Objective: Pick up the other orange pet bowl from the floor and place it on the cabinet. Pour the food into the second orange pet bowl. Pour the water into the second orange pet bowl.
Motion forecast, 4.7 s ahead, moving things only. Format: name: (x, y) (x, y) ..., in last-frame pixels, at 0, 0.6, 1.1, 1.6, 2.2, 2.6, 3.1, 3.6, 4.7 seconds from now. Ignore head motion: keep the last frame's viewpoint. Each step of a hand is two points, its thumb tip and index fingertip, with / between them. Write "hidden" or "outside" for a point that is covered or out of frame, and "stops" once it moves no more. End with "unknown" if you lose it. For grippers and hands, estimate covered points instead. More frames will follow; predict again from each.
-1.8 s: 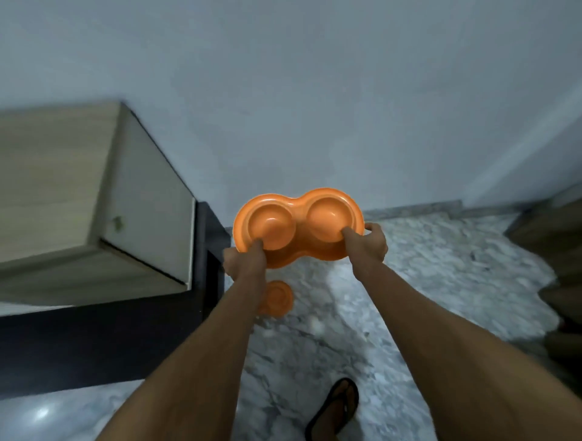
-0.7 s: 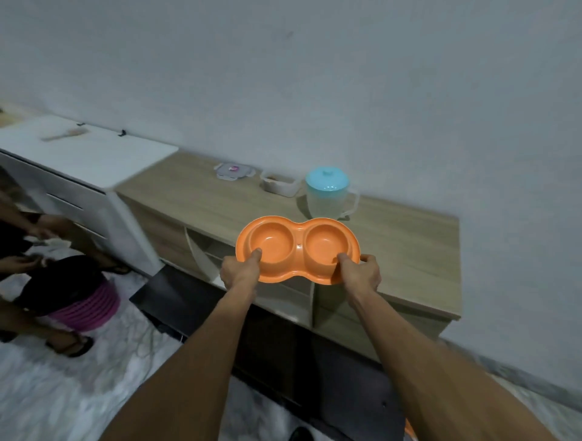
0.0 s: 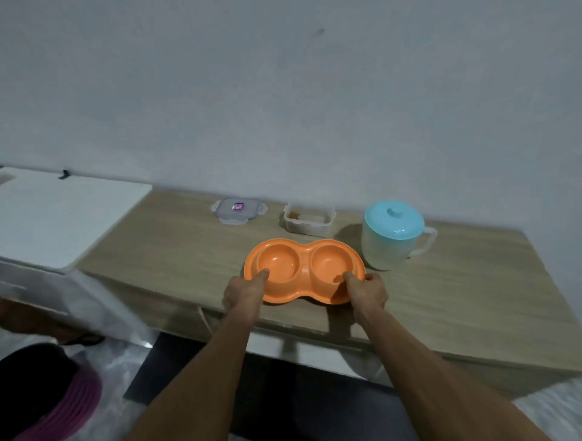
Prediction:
orange double pet bowl: (305, 270) (293, 269) (291, 266) (291, 267) (287, 272) (288, 271) (289, 268) (289, 268) (294, 265)
clear plastic food box: (308, 219) (308, 219) (309, 218) (300, 210) (273, 233) (264, 244) (281, 211) (300, 221) (297, 220)
left hand: (268, 266)/(255, 283) (264, 262)/(250, 277) (273, 281)/(254, 251) (270, 289)/(251, 252) (268, 289)/(251, 252) (266, 288)/(251, 254) (269, 289)/(251, 253) (270, 288)/(251, 251) (313, 283)/(297, 249)
right hand: (345, 272)/(362, 276) (335, 264)/(351, 280) (322, 213)/(334, 223) (315, 214)/(320, 215) (284, 254)/(291, 251) (277, 267)/(277, 259) (303, 220)/(311, 220) (321, 223)/(325, 225) (431, 219)/(420, 229)

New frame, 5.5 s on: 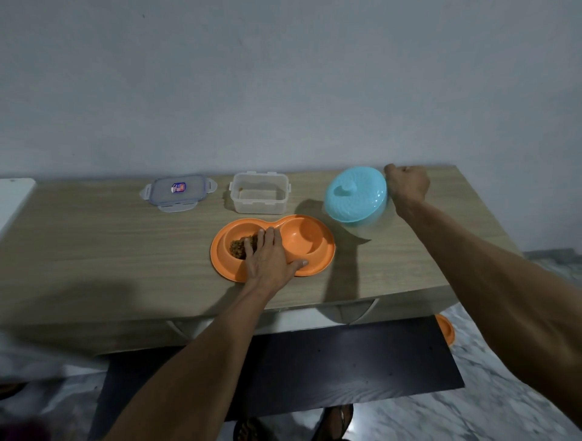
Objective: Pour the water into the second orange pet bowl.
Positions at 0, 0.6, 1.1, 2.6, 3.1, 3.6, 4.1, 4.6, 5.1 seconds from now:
water pitcher with blue lid: (358, 201) (350, 211) (352, 213) (354, 212) (354, 209) (365, 201) (347, 181) stops
left hand: (307, 258)/(275, 226) (304, 260)/(276, 227) (302, 261)/(277, 227) (301, 261)/(276, 227) (301, 260)/(276, 226) (301, 260)/(275, 225) (299, 259)/(274, 226) (298, 244)/(265, 216) (233, 243)/(207, 248)
right hand: (391, 169)/(390, 183) (380, 177)/(384, 196) (382, 178)/(385, 196) (385, 176)/(387, 194) (385, 174)/(386, 190) (394, 178)/(398, 184) (371, 168)/(376, 172) (407, 186)/(395, 195) (316, 235)/(336, 245)

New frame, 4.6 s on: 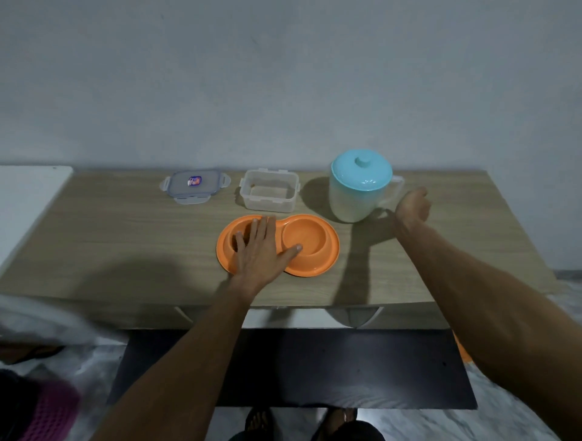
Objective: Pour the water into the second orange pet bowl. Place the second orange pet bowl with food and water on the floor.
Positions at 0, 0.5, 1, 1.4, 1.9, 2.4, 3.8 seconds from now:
orange double pet bowl: (277, 245) (274, 246) (299, 259) (434, 301) outside outside (520, 346)
left hand: (299, 244)/(270, 214) (238, 239)/(214, 241) (263, 251)/(252, 260) (380, 277)/(358, 278) outside/(567, 327) outside (498, 343)/(481, 338)
right hand: (422, 191)/(410, 201) (320, 236)/(341, 248) (347, 254)/(366, 260) (487, 301)/(505, 311) outside outside (540, 351)/(547, 351)

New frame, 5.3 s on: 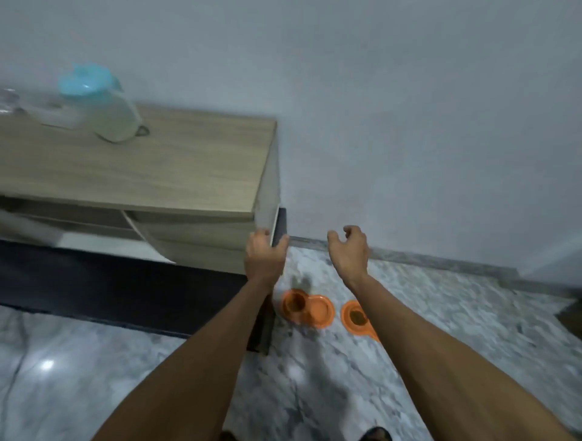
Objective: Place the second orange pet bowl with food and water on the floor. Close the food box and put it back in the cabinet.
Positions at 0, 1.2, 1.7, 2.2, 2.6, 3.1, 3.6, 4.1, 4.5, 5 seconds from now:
blue-rimmed food box lid with sticker: (7, 100) (7, 100) (7, 100) (8, 98) (4, 95) (14, 75) (53, 95) (49, 95) (49, 98) (52, 100)
left hand: (284, 236)/(269, 235) outside outside (3, 103)/outside outside outside (41, 85)/(31, 84) (38, 98)/(42, 100) (33, 100)/(37, 100) (34, 100)/(34, 96)
right hand: (332, 230)/(345, 228) (29, 115)/(35, 126) (68, 99)/(83, 110) (75, 101)/(86, 112) (72, 100)/(81, 112) (64, 93)/(75, 106) (75, 95)/(68, 101) (28, 93)/(63, 76) (31, 118)/(55, 82) (48, 123)/(56, 85)

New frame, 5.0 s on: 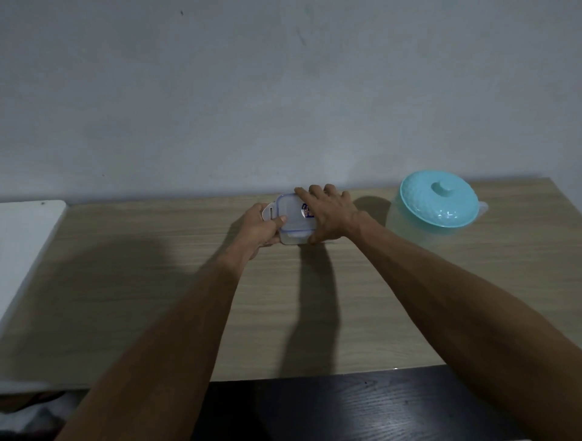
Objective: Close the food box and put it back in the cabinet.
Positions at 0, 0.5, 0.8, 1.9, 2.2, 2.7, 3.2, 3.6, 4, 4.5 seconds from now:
clear plastic food box: (306, 225) (310, 224) (309, 224) (307, 227) (308, 228) (322, 295) outside (280, 433) (268, 357) (264, 346)
blue-rimmed food box lid with sticker: (306, 212) (310, 210) (310, 210) (309, 210) (312, 210) (321, 265) (313, 439) (280, 402) (267, 336) (263, 326)
left hand: (284, 216)/(276, 209) (285, 215)/(274, 208) (284, 217)/(266, 208) (286, 216)/(282, 222) (285, 215)/(278, 228) (285, 275)/(279, 289) outside (250, 417)/(246, 415) (250, 361)/(231, 344) (252, 354)/(238, 339)
right hand: (309, 243)/(299, 189) (316, 213)/(334, 212) (319, 211)/(334, 211) (306, 197)/(331, 199) (330, 207)/(343, 215) (352, 270)/(353, 271) outside/(352, 438) (305, 412)/(306, 405) (288, 343)/(292, 334) (284, 333)/(292, 321)

